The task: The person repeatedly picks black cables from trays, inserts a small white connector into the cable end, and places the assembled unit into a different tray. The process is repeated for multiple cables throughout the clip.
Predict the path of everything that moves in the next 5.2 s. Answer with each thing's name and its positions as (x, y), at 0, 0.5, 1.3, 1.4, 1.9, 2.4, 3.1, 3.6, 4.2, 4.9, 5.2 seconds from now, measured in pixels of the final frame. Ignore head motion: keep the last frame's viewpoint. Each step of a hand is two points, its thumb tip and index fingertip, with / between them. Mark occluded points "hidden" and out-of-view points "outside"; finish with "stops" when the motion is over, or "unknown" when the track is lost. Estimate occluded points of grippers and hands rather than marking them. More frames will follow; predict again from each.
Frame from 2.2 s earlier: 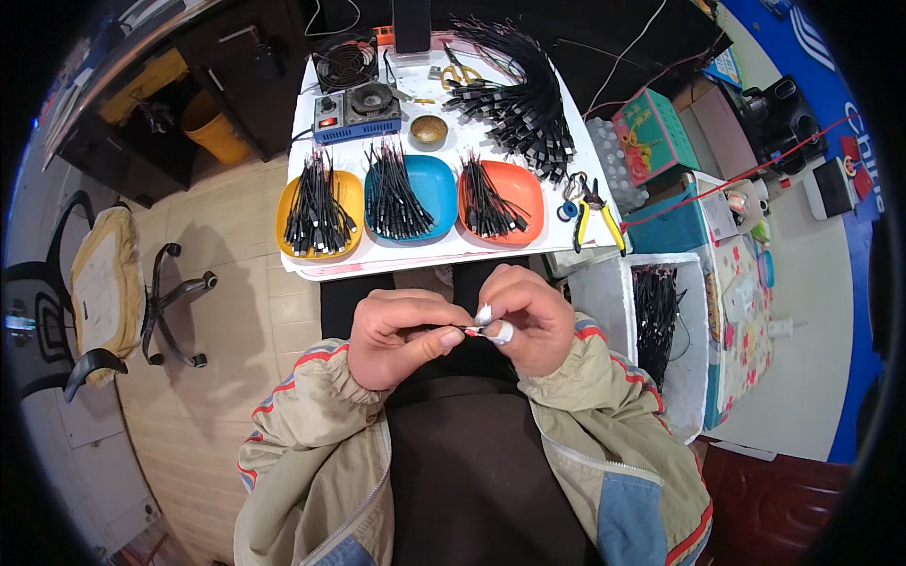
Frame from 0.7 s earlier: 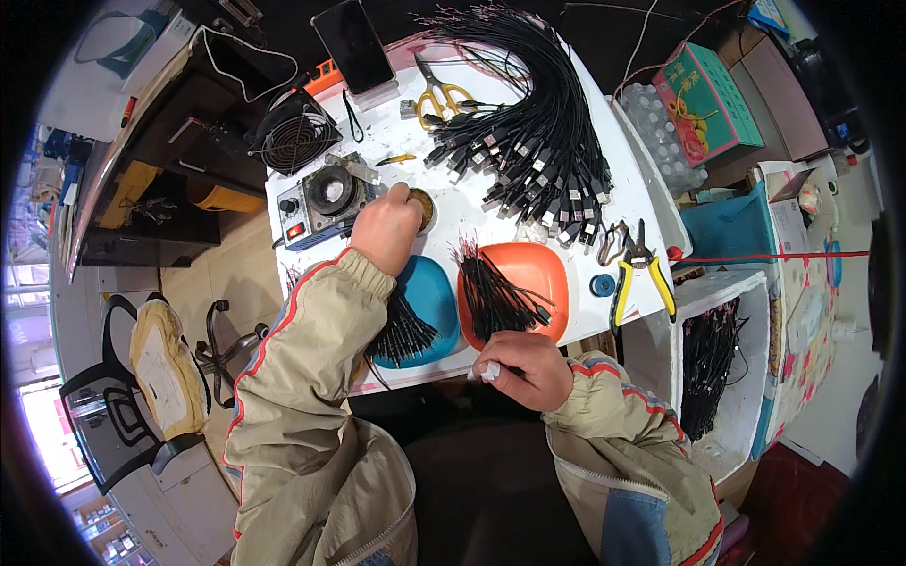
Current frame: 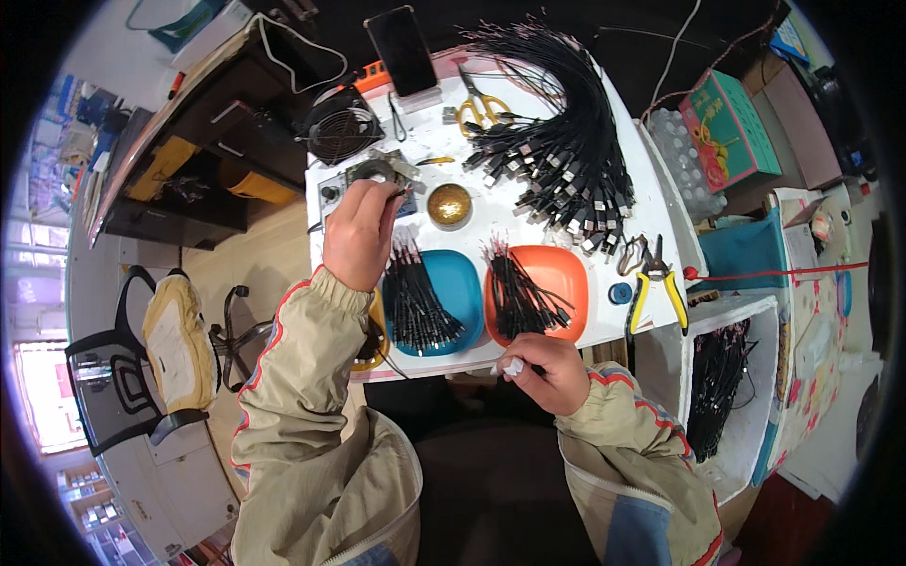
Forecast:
black cable bundle: (392, 366) (378, 369) (381, 371) (374, 370) (543, 419) (777, 435) (726, 364) hidden hidden hidden hidden
short black cable: hidden hidden hidden hidden hidden hidden hidden (340, 279) (342, 296) (371, 382) (409, 401)
short black cable: hidden hidden hidden hidden hidden hidden hidden hidden (440, 277) (402, 365) (415, 401)
left hand: (395, 201)/(395, 193) (361, 193)/(361, 185) (365, 183)/(365, 180) (366, 184)/(366, 178) (411, 338)/(418, 325) (544, 402)/(557, 381) (507, 409)/(518, 401) (365, 293)/(353, 297) (343, 300)/(344, 297) (358, 362)/(365, 348) (394, 398)/(401, 385)
right hand: (507, 364)/(504, 367) (499, 365)/(498, 366) (499, 363)/(499, 364) (501, 362)/(498, 367) (445, 377)/(418, 344) (752, 467)/(747, 423) (715, 383)/(722, 383) (526, 344)/(524, 332) (446, 282)/(456, 277) (421, 390)/(421, 380) (435, 417)/(440, 408)

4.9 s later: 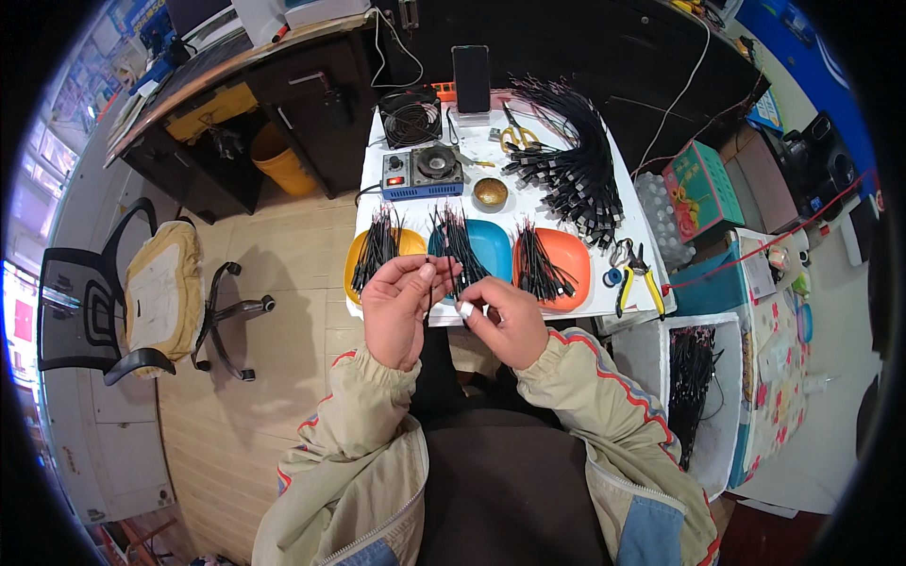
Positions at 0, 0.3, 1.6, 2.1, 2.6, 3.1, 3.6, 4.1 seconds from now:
short black cable: (428, 290) (460, 310) (495, 327) (495, 341) (495, 347) (498, 342) (493, 336) (487, 341)
short black cable: (454, 283) (465, 310) hidden hidden hidden hidden hidden hidden
left hand: (424, 267)/(431, 258) (456, 294)/(464, 284) (484, 330)/(493, 318) (486, 347)/(497, 344) (488, 348)/(488, 345) (491, 346)/(499, 337) (484, 337)/(494, 327) (479, 344)/(489, 336)
right hand: (467, 308)/(467, 300) (474, 337)/(479, 329) (509, 318)/(508, 311) (505, 338)/(503, 331) (508, 333)/(506, 326) (510, 336)/(513, 327) (506, 332)/(508, 323) (502, 336)/(504, 329)

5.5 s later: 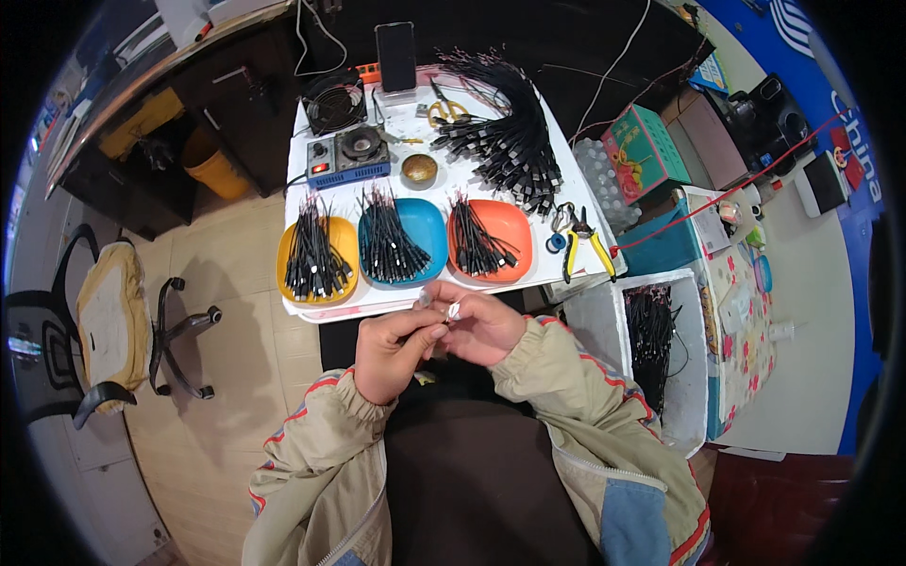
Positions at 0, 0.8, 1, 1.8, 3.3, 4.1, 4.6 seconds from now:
short black cable: (440, 325) (423, 317) (427, 309) (441, 318) (435, 290) (427, 293) (395, 332)
short black cable: hidden (494, 218) (489, 221) (448, 294) (442, 283) (453, 268) (431, 253)
left hand: (437, 329)/(446, 320) (428, 283)/(438, 280) (427, 272)/(438, 268) (435, 285)/(446, 275) (431, 288)/(441, 290) (429, 257)/(443, 264) (395, 290)/(413, 288)
right hand: (447, 312)/(425, 300) (496, 228)/(504, 230) (494, 230)/(500, 230) (442, 316)/(449, 309) (459, 257)/(450, 257) (473, 270)/(478, 272) (435, 312)/(430, 299)

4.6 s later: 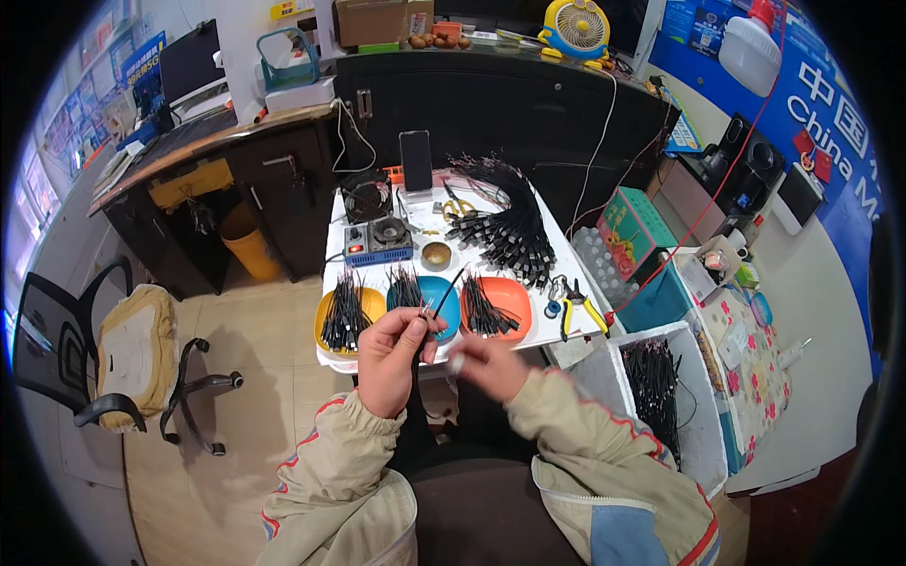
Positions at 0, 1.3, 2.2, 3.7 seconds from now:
short black cable: (418, 354) (449, 349) (460, 366) (456, 371)
short black cable: (446, 293) (454, 340) hidden hidden
left hand: (419, 320)/(433, 320) (442, 347)/(453, 341) (455, 369)/(466, 372) (458, 374)/(467, 378)
right hand: (450, 362)/(445, 353) (466, 333)/(458, 335) (473, 346)/(462, 346) (459, 354)/(470, 362)

